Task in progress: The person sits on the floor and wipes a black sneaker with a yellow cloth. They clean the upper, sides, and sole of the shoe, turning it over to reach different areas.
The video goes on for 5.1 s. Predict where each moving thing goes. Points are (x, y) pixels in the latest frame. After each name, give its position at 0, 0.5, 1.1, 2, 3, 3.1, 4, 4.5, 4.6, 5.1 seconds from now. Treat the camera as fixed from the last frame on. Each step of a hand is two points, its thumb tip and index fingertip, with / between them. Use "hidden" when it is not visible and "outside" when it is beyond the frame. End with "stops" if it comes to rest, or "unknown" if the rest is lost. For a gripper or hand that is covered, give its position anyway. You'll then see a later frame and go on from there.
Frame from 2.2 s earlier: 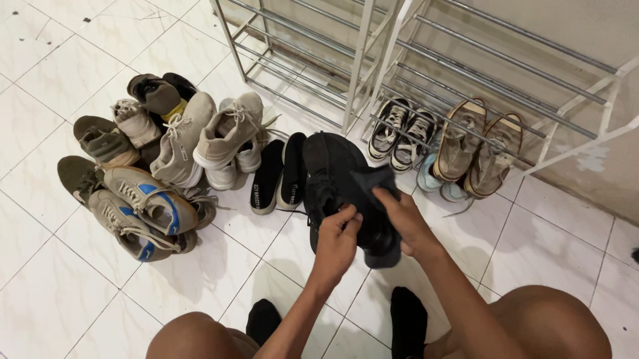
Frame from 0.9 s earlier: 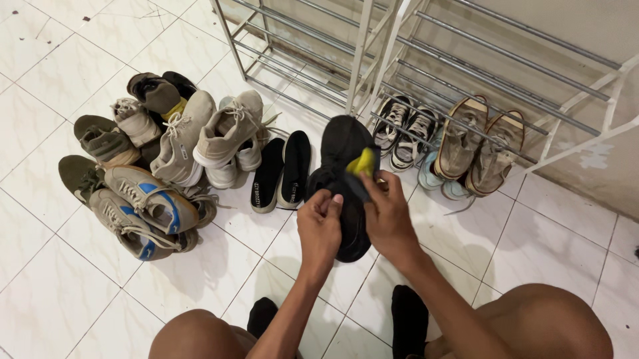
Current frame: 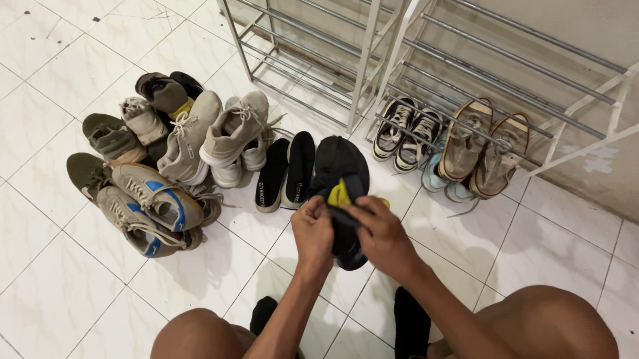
black lace-up sneaker: (341, 194) (341, 190) (348, 194) (362, 176) (352, 184) (351, 184) (346, 179) (341, 183) (342, 185) (349, 192)
yellow and dark gray cloth: (345, 197) (356, 192) (374, 189) (395, 196) (374, 175) (373, 177) (349, 208) (359, 194) (351, 206) (372, 177)
left hand: (327, 204)/(335, 206) (334, 196)/(339, 200) (336, 193)/(337, 203) (356, 199)/(338, 193) (325, 193)/(324, 193) (325, 194)/(324, 196) (315, 193)/(315, 197) (307, 193)/(306, 192) (307, 197)/(310, 200) (324, 202)/(324, 209)
right hand: (364, 228)/(346, 206) (380, 205)/(363, 183) (372, 198)/(380, 192) (374, 195)/(381, 183) (375, 200)/(382, 171) (377, 196)/(376, 167) (352, 228)/(348, 214) (360, 204)/(360, 195) (356, 215)/(352, 206) (374, 187)/(374, 177)

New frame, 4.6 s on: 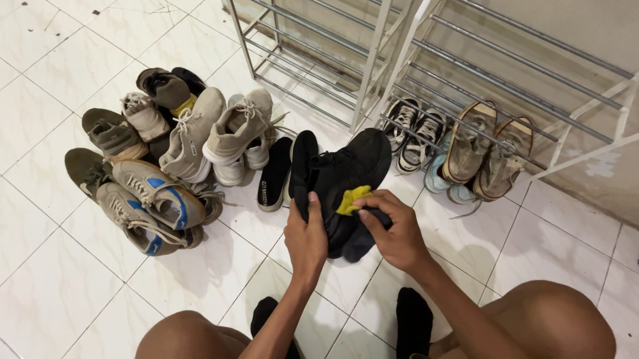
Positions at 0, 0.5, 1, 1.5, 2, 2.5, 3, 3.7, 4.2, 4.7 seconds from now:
black lace-up sneaker: (346, 182) (354, 190) (362, 199) (367, 197) (367, 194) (369, 193) (362, 188) (353, 185) stops
yellow and dark gray cloth: (356, 204) (378, 175) (384, 172) (386, 180) (380, 193) (368, 198) (361, 191) (379, 185) (384, 183) (367, 203)
left hand: (312, 195)/(314, 198) (329, 199)/(328, 207) (341, 206)/(338, 210) (345, 209)/(336, 204) (350, 213)/(335, 200) (346, 212)/(334, 201) (331, 201)/(327, 202) (315, 195)/(313, 194) (314, 198)/(324, 201) (314, 198)/(322, 205)
right hand: (361, 213)/(357, 204) (379, 186)/(380, 176) (376, 187)/(377, 176) (387, 193)/(383, 181) (392, 210)/(376, 198) (371, 212)/(363, 207) (368, 209)/(364, 197) (378, 197)/(376, 189) (381, 199)/(379, 192) (367, 216)/(368, 206)

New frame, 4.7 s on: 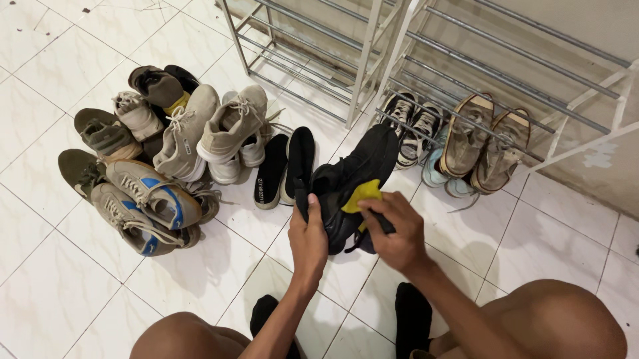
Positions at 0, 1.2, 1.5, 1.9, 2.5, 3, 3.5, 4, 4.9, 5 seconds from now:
black lace-up sneaker: (351, 182) (367, 184) (359, 190) (360, 190) (365, 187) (366, 184) (369, 178) (368, 180) (350, 173) (351, 173)
yellow and dark gray cloth: (364, 199) (410, 189) (397, 191) (400, 191) (412, 184) (411, 184) (415, 187) (419, 185) (347, 193) (360, 183)
left hand: (311, 195)/(319, 201) (342, 197)/(314, 180) (353, 200)/(344, 182) (340, 192)/(334, 188) (303, 195)/(295, 194) (341, 191)/(325, 177) (354, 207)/(341, 223) (356, 200)/(337, 207) (328, 196)/(330, 204) (333, 194)/(332, 210)
right hand: (365, 213)/(365, 202) (390, 177)/(394, 177) (372, 193)/(379, 192) (374, 193)/(382, 191) (385, 185)/(393, 187) (383, 186)/(393, 184) (386, 185)/(396, 180) (391, 181)/(401, 181) (351, 225)/(346, 195) (364, 205)/(357, 186)

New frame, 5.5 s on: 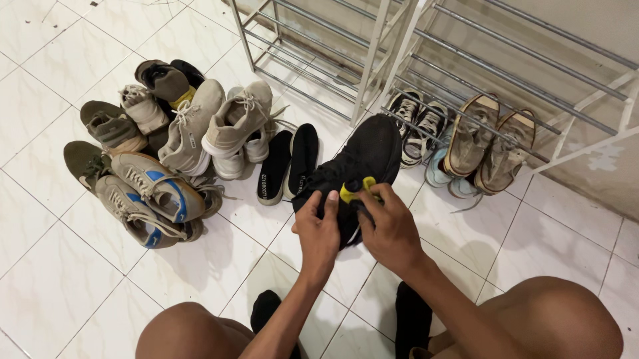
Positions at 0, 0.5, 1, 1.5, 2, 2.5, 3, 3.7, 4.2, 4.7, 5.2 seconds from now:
black lace-up sneaker: (354, 177) (355, 180) (356, 179) (350, 172) (348, 183) (355, 188) (353, 184) (354, 184) (350, 185) (347, 196) (356, 192)
yellow and dark gray cloth: (358, 189) (378, 176) (393, 161) (378, 169) (378, 183) (402, 158) (401, 156) (394, 163) (387, 171) (379, 181) (416, 149)
left hand: (334, 195)/(336, 212) (340, 194)/(337, 211) (342, 194)/(339, 217) (332, 190)/(332, 210) (334, 192)/(328, 218) (342, 199)/(341, 218) (351, 204)/(344, 222) (348, 203)/(343, 211) (348, 202)/(341, 221) (341, 202)/(337, 207) (341, 203)/(336, 204)
right hand: (360, 215)/(357, 191) (379, 197)/(378, 178) (392, 179)/(397, 159) (376, 192)/(381, 166) (371, 201)/(376, 181) (399, 172)/(406, 161) (400, 170)/(405, 155) (396, 176)/(399, 164) (387, 185)/(393, 171) (378, 191)/(383, 186) (413, 157)/(419, 158)

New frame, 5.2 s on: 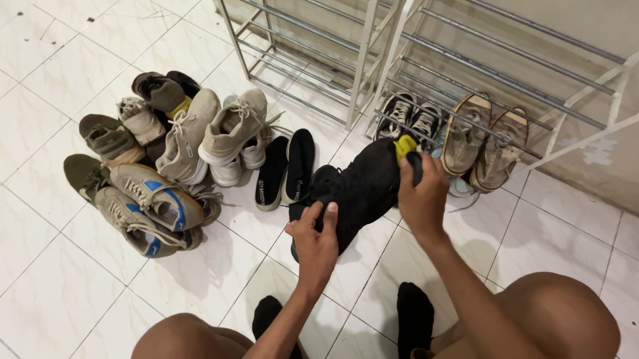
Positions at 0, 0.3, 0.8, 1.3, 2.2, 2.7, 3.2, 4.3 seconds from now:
black lace-up sneaker: (350, 195) (345, 194) (356, 190) (348, 192) (329, 198) (327, 200) (327, 203) (333, 205)
yellow and dark gray cloth: (407, 152) (389, 174) (416, 149) (404, 177) (380, 167) (369, 184) (361, 194) (400, 167)
left hand: (336, 207)/(331, 208) (327, 203)/(319, 203) (332, 204)/(330, 227) (323, 196)/(326, 203) (309, 194)/(303, 199) stops
right hand: (405, 159)/(411, 160) (385, 186)/(394, 178) (402, 152)/(407, 161) (375, 185)/(397, 174) (378, 181)/(382, 168) (367, 198)/(372, 187) (361, 215)/(363, 200) (382, 168)/(403, 179)

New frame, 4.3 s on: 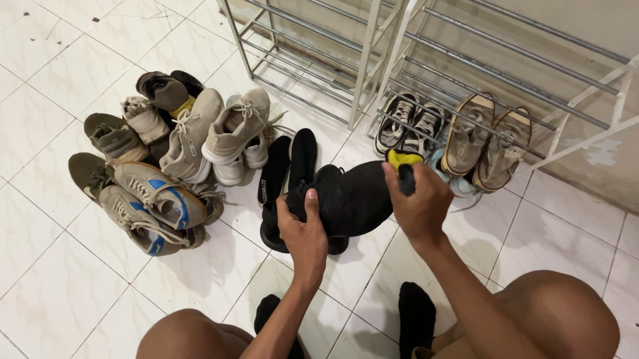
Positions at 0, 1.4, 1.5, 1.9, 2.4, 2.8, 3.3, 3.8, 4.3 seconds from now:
black lace-up sneaker: (335, 202) (333, 208) (334, 210) (338, 209) (339, 201) (342, 203) (340, 182) (328, 170) (347, 169)
yellow and dark gray cloth: (403, 165) (364, 185) (363, 195) (379, 175) (431, 144) (405, 173) (402, 183) (383, 193) (379, 173)
left hand: (310, 190)/(307, 199) (345, 199)/(331, 200) (344, 200)/(335, 199) (357, 206)/(346, 203) (347, 201)/(332, 193) (329, 189)/(320, 186) (346, 198)/(299, 196) (334, 202)/(328, 193) (332, 201)/(321, 192)
right hand: (385, 165)/(406, 177) (375, 206)/(372, 186) (368, 213)/(366, 196) (382, 192)/(383, 181) (430, 154)/(434, 153) (386, 184)/(392, 182) (376, 186)/(393, 192) (363, 203)/(375, 204) (376, 197)/(385, 178)

